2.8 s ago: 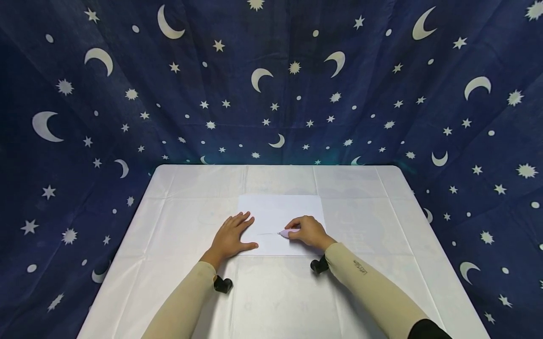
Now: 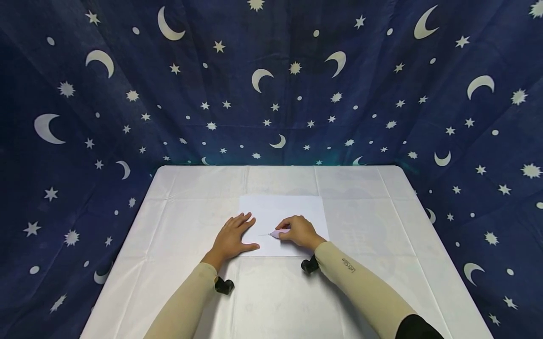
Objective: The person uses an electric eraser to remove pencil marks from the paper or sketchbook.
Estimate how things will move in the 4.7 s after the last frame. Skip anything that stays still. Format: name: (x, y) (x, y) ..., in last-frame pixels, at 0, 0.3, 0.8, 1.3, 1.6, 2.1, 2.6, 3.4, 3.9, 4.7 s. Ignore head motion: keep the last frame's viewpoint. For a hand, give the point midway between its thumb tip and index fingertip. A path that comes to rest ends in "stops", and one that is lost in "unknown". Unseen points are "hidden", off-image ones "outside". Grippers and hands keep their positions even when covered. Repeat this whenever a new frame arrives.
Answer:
lilac electric eraser: (279, 234) (286, 234) (279, 234) (285, 233) (282, 234) (283, 234) (283, 234) (290, 234) (285, 234) (282, 235)
right hand: (278, 235) (284, 235) (278, 235) (284, 235) (281, 235) (282, 235) (282, 235) (289, 235) (285, 235) (280, 236)

